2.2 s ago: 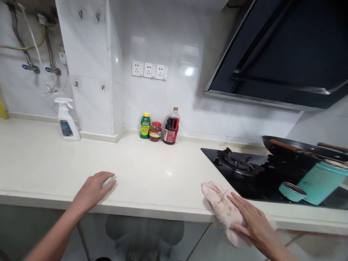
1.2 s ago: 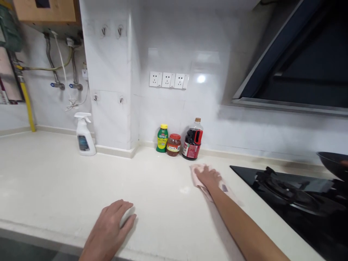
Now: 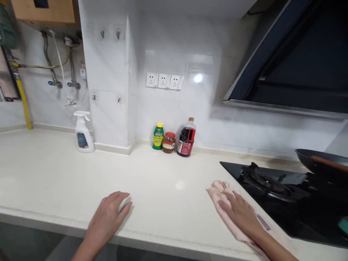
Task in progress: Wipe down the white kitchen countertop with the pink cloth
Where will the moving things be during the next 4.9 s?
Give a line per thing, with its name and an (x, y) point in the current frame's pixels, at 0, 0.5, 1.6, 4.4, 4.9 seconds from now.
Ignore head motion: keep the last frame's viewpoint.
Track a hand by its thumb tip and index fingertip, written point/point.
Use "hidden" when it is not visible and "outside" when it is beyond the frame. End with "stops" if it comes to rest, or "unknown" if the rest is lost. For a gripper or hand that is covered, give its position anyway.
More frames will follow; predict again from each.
pink cloth: (237, 215) (171, 225) (257, 251) (105, 233) (187, 236)
left hand: (128, 203)/(129, 196) (128, 202)/(129, 196) (129, 202)/(128, 196) (114, 258)/(111, 217) outside/(207, 235)
right hand: (221, 202)/(221, 195) (151, 239)/(152, 213) outside/(264, 242) unknown

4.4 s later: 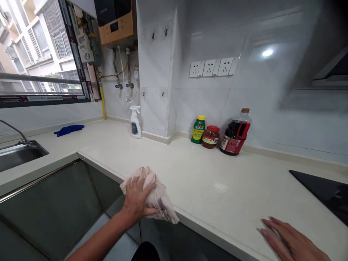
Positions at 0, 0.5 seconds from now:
pink cloth: (150, 194) (222, 224)
left hand: (155, 213)/(154, 186) outside/(248, 233)

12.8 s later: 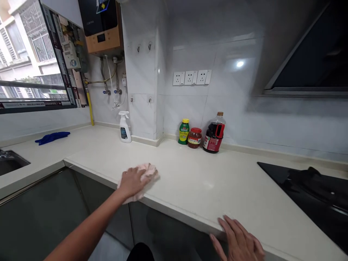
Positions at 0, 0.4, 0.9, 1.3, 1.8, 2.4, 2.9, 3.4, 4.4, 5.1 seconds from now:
pink cloth: (139, 181) (206, 222) (201, 232) (202, 224) (204, 224) (118, 186) (207, 224) (163, 205) (196, 217) (183, 213)
left hand: (149, 178)/(146, 172) (220, 246)/(209, 211) (202, 246)/(210, 219) (200, 243)/(204, 210) (197, 240)/(200, 214) (117, 196)/(119, 178) (202, 235)/(200, 214) (156, 210)/(158, 196) (191, 219)/(194, 209) (171, 185)/(172, 181)

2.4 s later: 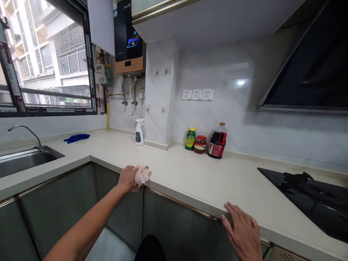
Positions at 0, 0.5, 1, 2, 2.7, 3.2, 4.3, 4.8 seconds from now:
pink cloth: (139, 177) (214, 209) (176, 194) (205, 205) (194, 201) (218, 209) (225, 210) (228, 211)
left hand: (138, 185)/(139, 171) (210, 218)/(208, 201) (170, 199)/(172, 187) (201, 206)/(203, 198) (183, 176)/(184, 174) (182, 174)/(181, 177) (190, 177)/(185, 178) (186, 177)/(183, 178)
right hand: (223, 220)/(225, 207) (228, 221)/(229, 208) (229, 223)/(227, 208) (222, 211)/(223, 198) (181, 211)/(182, 187) (210, 220)/(204, 196) (215, 220)/(214, 198) (225, 224)/(218, 201)

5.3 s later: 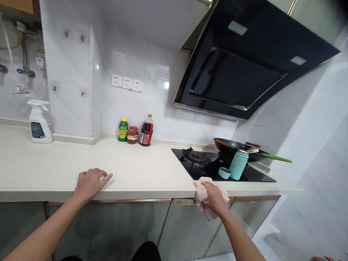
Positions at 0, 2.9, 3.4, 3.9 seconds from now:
pink cloth: (209, 196) hidden (196, 197) (190, 181)

